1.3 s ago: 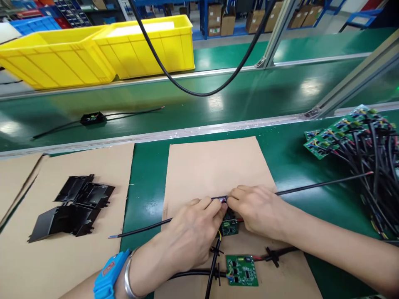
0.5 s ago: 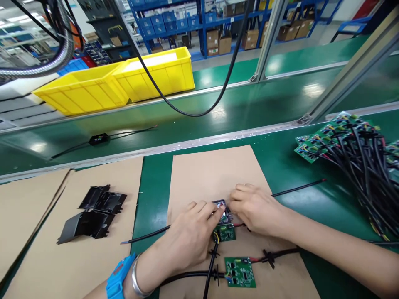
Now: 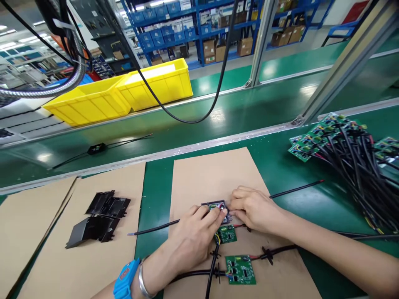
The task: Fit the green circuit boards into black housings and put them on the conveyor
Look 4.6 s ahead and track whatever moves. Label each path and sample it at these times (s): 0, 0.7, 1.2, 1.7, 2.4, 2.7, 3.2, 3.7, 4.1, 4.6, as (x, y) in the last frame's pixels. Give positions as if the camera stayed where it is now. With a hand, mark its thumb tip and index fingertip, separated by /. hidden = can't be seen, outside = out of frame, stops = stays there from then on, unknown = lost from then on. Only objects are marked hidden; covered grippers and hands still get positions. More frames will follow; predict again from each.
green circuit board with cables: (218, 208) (197, 178) (149, 141) stops
black plastic housing: (218, 213) (197, 180) (149, 142) stops
green circuit board with cables: (227, 234) (227, 234) (227, 234) (227, 234) (228, 225) (221, 214) (213, 200) stops
black plastic housing: (117, 207) (117, 207) (127, 210) (138, 214) (214, 201) (214, 201) (215, 203) stops
left hand: (213, 233)/(225, 210) (167, 181)/(169, 183) (133, 188)/(134, 174) (142, 223)/(138, 220) (228, 233)/(224, 218) (216, 218)/(215, 221) (207, 211)/(204, 190) (211, 214)/(208, 193) (206, 199)/(201, 206) (198, 202)/(206, 202)
right hand: (232, 209)/(236, 215) (246, 163)/(242, 164) unknown

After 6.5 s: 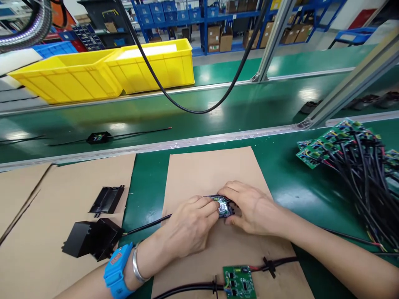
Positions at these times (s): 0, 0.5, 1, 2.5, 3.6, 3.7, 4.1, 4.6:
green circuit board with cables: (221, 206) (217, 207) (214, 203) (230, 208) (198, 173) (201, 190) (205, 202) (202, 200)
black plastic housing: (222, 208) (220, 208) (218, 206) (229, 209) (198, 175) (202, 192) (205, 204) (202, 202)
left hand: (210, 222)/(217, 219) (210, 224)/(219, 217) (206, 224)/(224, 206) (214, 227)/(229, 207) (169, 174)/(171, 176) (174, 187)/(176, 189) (177, 196)/(180, 198) (175, 195)/(178, 198)
right hand: (229, 219)/(220, 200) (244, 204)/(241, 206) (237, 200)/(245, 205) (238, 201)/(234, 205) (260, 146)/(256, 151) (252, 159)/(248, 162) (199, 201)/(193, 189) (233, 205)/(236, 197)

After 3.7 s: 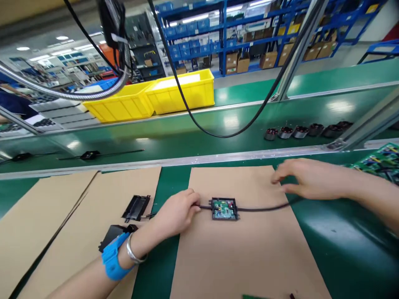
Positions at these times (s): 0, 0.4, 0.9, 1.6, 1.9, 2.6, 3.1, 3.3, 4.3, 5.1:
green circuit board with cables: (224, 209) (226, 222) (225, 220) (163, 157) stops
black plastic housing: (224, 211) (227, 224) (225, 222) (163, 158) stops
green circuit board with cables: (256, 297) (256, 297) (256, 297) (256, 297) outside (258, 294) (238, 256) (237, 252) (241, 256) (241, 257)
black plastic housing: (137, 208) (137, 208) (137, 208) (137, 208) (144, 211) (241, 252) (239, 257) stops
left hand: (195, 202)/(197, 205) (197, 212)/(200, 214) (195, 211)/(198, 214) (154, 186)/(153, 171) (147, 220)/(149, 198) (253, 287)/(248, 293) (234, 274)/(229, 231) (231, 271)/(231, 237) (228, 246)/(223, 262) (219, 254)/(221, 253)
right hand: (274, 182)/(270, 184) (218, 220)/(212, 206) (255, 230)/(258, 221) (249, 172)/(240, 167) outside/(257, 296) (277, 279)/(266, 278) (249, 248)/(237, 243) (248, 248)/(241, 248) (245, 246)/(241, 250) (241, 252)/(236, 244)

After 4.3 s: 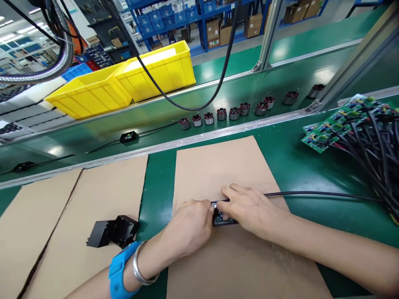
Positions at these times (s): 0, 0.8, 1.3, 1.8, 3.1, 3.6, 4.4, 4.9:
green circuit board with cables: (222, 214) (223, 216) (227, 220) (228, 216) (225, 210) (233, 215) (217, 217) (200, 195)
black plastic housing: (223, 218) (224, 220) (228, 223) (228, 219) (226, 212) (234, 217) (219, 220) (200, 197)
left hand: (212, 209)/(210, 223) (205, 218)/(207, 217) (202, 215)/(210, 221) (221, 233)/(235, 221) (216, 228)/(234, 207) (220, 231)/(233, 210) (199, 218)/(208, 217) (169, 192)/(171, 189)
right hand: (228, 207)/(225, 212) (224, 213)/(220, 207) (217, 221)/(213, 209) (253, 207)/(247, 204) (251, 210)/(243, 214) (249, 211)/(245, 218) (211, 220)/(213, 203) (271, 189)/(260, 181)

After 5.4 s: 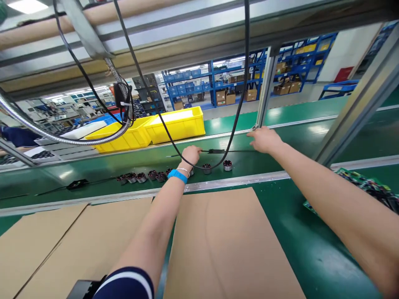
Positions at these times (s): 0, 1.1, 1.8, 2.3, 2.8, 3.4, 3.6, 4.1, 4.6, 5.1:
green circuit board with cables: (216, 151) (155, 184) stops
black plastic housing: (216, 152) (155, 186) stops
black plastic housing: hidden (157, 266) (232, 295) (233, 298) outside outside outside outside outside outside
green circuit board with cables: hidden hidden hidden (320, 191) (331, 205) (337, 268) (296, 287) (229, 280) (226, 297) (224, 295)
strip of green circuit boards with cables: hidden (331, 197) (331, 197) (310, 221) (306, 244) stops
left hand: (201, 154)/(198, 152) (158, 284)/(158, 251) outside/(228, 267) outside/(231, 272) outside/(230, 274) (354, 296)/(340, 248) outside/(300, 271) (233, 286)/(228, 298) outside/(216, 279) outside/(218, 285)
right hand: (251, 143)/(247, 139) outside/(247, 275) outside (311, 196)/(311, 183) (328, 200)/(332, 197) outside/(353, 253) outside (257, 278)/(248, 278) (236, 291)/(232, 286) (235, 292)/(232, 295)

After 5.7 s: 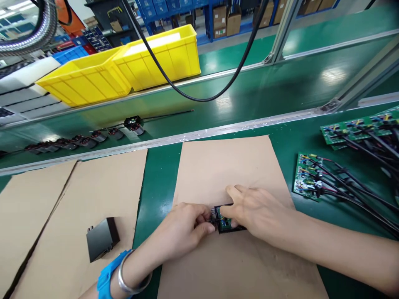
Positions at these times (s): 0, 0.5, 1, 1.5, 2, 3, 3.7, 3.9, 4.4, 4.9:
black plastic housing: (228, 221) (230, 221) (228, 222) (236, 222) (234, 221) (237, 218) (242, 216) (242, 220) (245, 218) (228, 219)
green circuit board with cables: (227, 219) (229, 221) (227, 220) (234, 222) (235, 220) (237, 216) (242, 215) (242, 219) (245, 218) (228, 217)
left hand: (210, 225)/(209, 228) (215, 224)/(217, 228) (204, 225)/(213, 226) (208, 225)/(214, 225) (226, 244)/(234, 225) (225, 230)/(235, 228) (227, 234)/(243, 219) (223, 235)/(246, 212) (232, 236)/(244, 217) (192, 214)/(196, 217)
right hand: (237, 211)/(233, 220) (231, 214)/(230, 219) (234, 211)/(232, 218) (221, 222)/(218, 208) (243, 244)/(235, 205) (267, 214)/(263, 225) (254, 214)/(257, 216) (260, 214)/(255, 213) (261, 213)/(255, 220) (281, 206)/(259, 203)

